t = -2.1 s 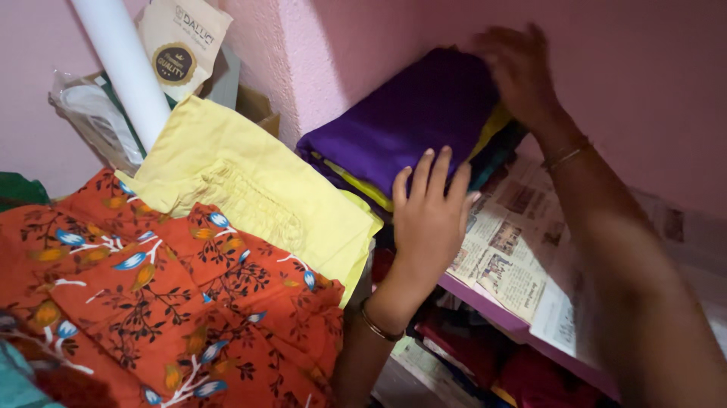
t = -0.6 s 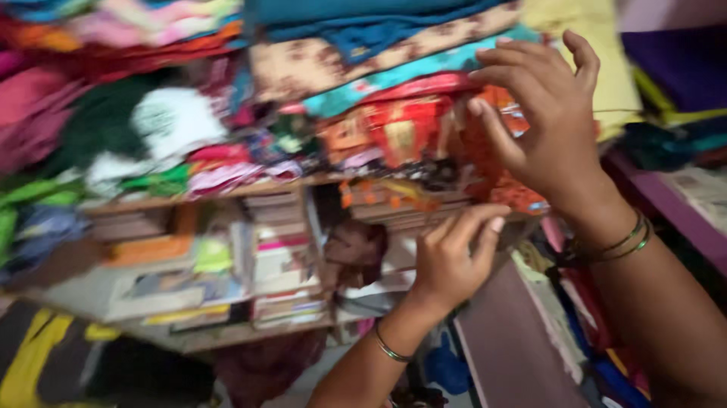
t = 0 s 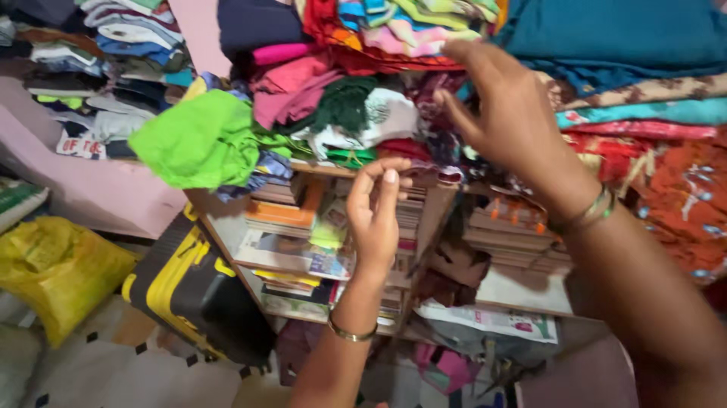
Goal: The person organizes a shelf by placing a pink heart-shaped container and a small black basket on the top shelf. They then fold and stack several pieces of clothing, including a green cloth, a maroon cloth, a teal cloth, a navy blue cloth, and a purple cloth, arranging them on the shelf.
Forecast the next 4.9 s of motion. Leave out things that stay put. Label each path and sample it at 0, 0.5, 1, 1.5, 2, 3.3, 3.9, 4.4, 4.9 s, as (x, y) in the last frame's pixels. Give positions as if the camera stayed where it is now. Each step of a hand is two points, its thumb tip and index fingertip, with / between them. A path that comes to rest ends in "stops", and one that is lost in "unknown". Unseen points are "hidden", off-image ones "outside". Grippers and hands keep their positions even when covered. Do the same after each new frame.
folded yellow and pink floral cloth with blue border: (415, 23) outside outside outside outside (347, 124) (356, 143) (341, 173) (455, 270)
left hand: (392, 172)/(402, 163) (364, 27)/(374, 8) outside outside outside (291, 162)/(277, 108) (284, 172)/(284, 141) (274, 170)/(264, 160) (415, 217)/(422, 199)
right hand: (442, 97)/(452, 53) outside outside outside (357, 2)/outside (353, 61)/(342, 53) (347, 84)/(335, 45) (378, 160)/(344, 133) (548, 317)/(573, 302)

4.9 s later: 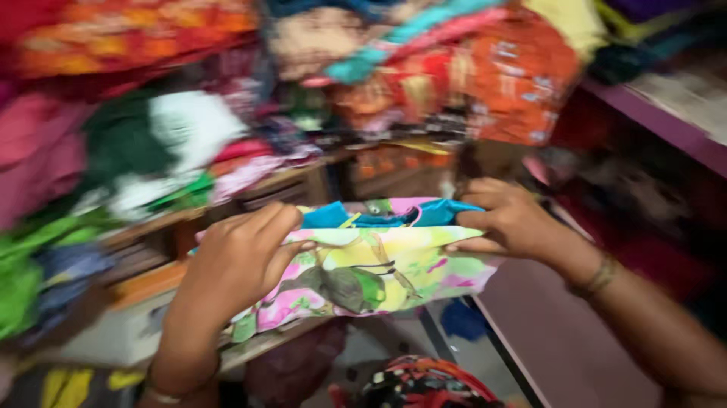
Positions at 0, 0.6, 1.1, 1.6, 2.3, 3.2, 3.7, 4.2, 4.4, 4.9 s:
folded yellow and pink floral cloth with blue border: (363, 263) outside outside outside outside outside outside outside outside outside
left hand: (297, 248)/(292, 226) (665, 258)/(652, 234) outside outside outside outside outside outside outside outside
right hand: (457, 252)/(466, 227) outside unknown

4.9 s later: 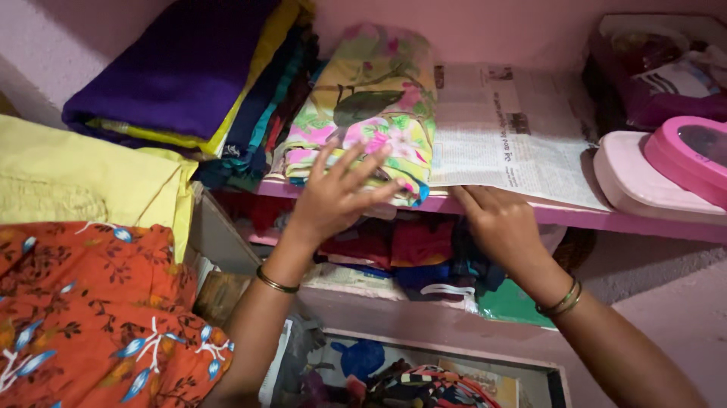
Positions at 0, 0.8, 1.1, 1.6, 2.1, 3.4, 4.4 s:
folded yellow and pink floral cloth with blue border: (369, 113) (359, 114) (357, 114) (360, 107) (378, 116) (372, 125) (327, 332)
left hand: (379, 195)/(401, 174) (417, 190)/(414, 180) (418, 200)/(415, 181) (401, 131)/(384, 97) (408, 137)/(357, 108) (431, 224)/(422, 175) outside
right hand: (474, 207)/(458, 187) (462, 209)/(451, 191) (470, 213)/(455, 190) (388, 87)/(384, 52) (335, 82)/(330, 57) (367, 95)/(362, 80) outside

